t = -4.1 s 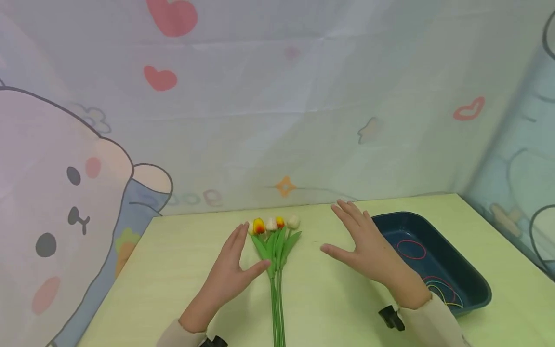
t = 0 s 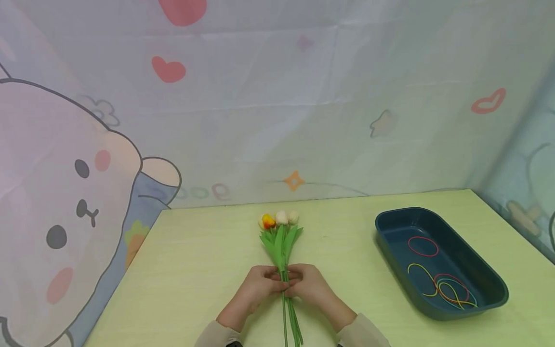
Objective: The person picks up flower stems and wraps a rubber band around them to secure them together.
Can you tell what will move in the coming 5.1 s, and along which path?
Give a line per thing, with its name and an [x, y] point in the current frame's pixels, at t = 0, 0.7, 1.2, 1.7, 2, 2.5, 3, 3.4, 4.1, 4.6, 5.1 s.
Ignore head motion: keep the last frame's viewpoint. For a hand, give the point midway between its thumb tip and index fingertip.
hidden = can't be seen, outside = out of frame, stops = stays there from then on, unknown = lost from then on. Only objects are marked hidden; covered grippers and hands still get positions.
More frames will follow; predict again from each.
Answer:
bunch of artificial tulips: [283, 263] [283, 263] [282, 261] [281, 260] [282, 257] [277, 252] [273, 244] [267, 239] [265, 233] [283, 229] [293, 227]
left hand: [286, 271] [287, 272] [288, 273] [287, 272] [286, 270] [285, 264] [285, 255] [281, 248] [283, 244] [300, 241] [303, 231]
right hand: [281, 275] [282, 273] [282, 272] [281, 270] [281, 267] [279, 261] [276, 257] [280, 252] [286, 268] [306, 273] [314, 271]

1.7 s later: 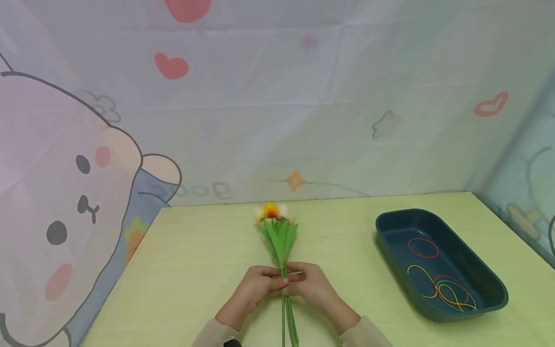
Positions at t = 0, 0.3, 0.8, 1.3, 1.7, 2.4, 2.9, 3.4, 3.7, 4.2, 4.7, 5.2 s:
bunch of artificial tulips: [282, 259] [282, 257] [278, 251] [275, 243] [268, 238] [267, 233] [285, 229] [293, 227] [295, 230] [294, 232] [289, 236] [287, 234]
left hand: [287, 272] [286, 270] [286, 264] [285, 255] [282, 248] [284, 243] [301, 241] [304, 231] [305, 231] [306, 238] stops
right hand: [281, 270] [281, 267] [279, 261] [277, 256] [280, 252] [287, 268] [307, 273] [315, 271] [316, 275] [312, 281] [316, 283] [322, 272]

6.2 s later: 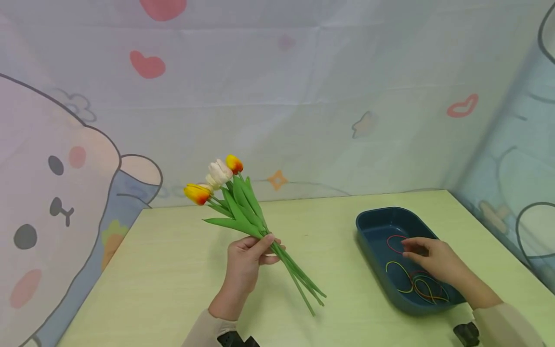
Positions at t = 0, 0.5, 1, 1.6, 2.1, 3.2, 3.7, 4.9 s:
red rubber band: hidden hidden [427, 286] [426, 284] [418, 266] [405, 278] stops
yellow rubber band: [428, 290] [428, 290] [428, 290] [427, 290] [414, 281] [408, 286] stops
right hand: [391, 244] [400, 263] [402, 268] [405, 262] [406, 250] [398, 268] [398, 264] [393, 266]

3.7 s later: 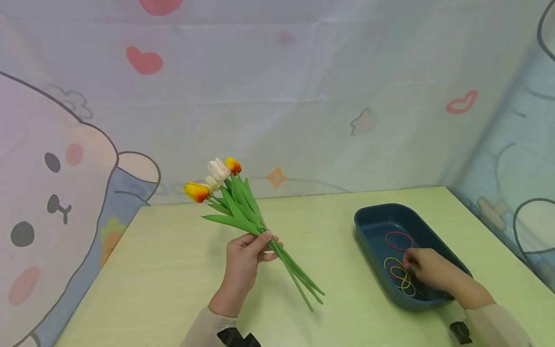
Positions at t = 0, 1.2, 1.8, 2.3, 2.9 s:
yellow rubber band: [397, 273] [397, 273] [398, 272] [398, 270] [385, 249]
right hand: [395, 260] [390, 263] [392, 258] [392, 252] [381, 234]

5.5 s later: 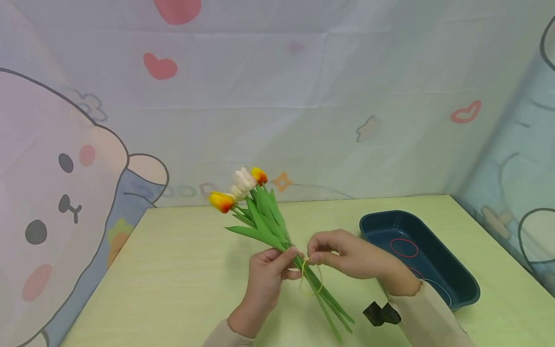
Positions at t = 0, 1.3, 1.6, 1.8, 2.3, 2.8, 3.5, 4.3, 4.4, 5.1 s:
bunch of artificial tulips: [282, 243] [288, 244] [276, 238] [269, 233] [251, 224] [244, 225] [277, 236] [246, 225] [246, 226] [266, 233]
yellow rubber band: [311, 278] [320, 260] [319, 256] [309, 256] [291, 255] [273, 265] [313, 264] [281, 255] [280, 256] [296, 279]
left hand: [296, 246] [302, 251] [290, 243] [282, 239] [265, 228] [261, 224] [290, 244] [264, 225] [265, 225] [280, 241]
right hand: [308, 257] [336, 239] [342, 241] [335, 250] [309, 269] [268, 302] [337, 248] [283, 292] [280, 295] [317, 263]

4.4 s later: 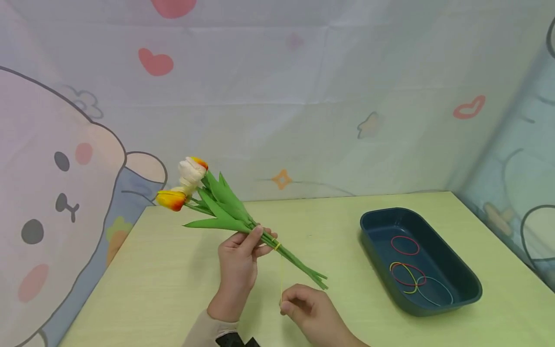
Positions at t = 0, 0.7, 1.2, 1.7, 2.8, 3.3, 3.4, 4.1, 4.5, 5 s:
bunch of artificial tulips: [245, 225] [266, 232] [249, 228] [276, 233] [244, 224] [242, 224] [242, 224] [260, 228] [275, 235] [274, 233]
yellow rubber band: [279, 255] [296, 278] [287, 259] [300, 277] [277, 263] [274, 260] [274, 259] [290, 276] [301, 286] [301, 283]
left hand: [264, 224] [279, 241] [268, 226] [289, 242] [250, 221] [247, 221] [247, 221] [268, 228] [283, 237] [286, 238]
right hand: [280, 295] [317, 263] [280, 287] [308, 269] [312, 285] [312, 284] [311, 285] stops

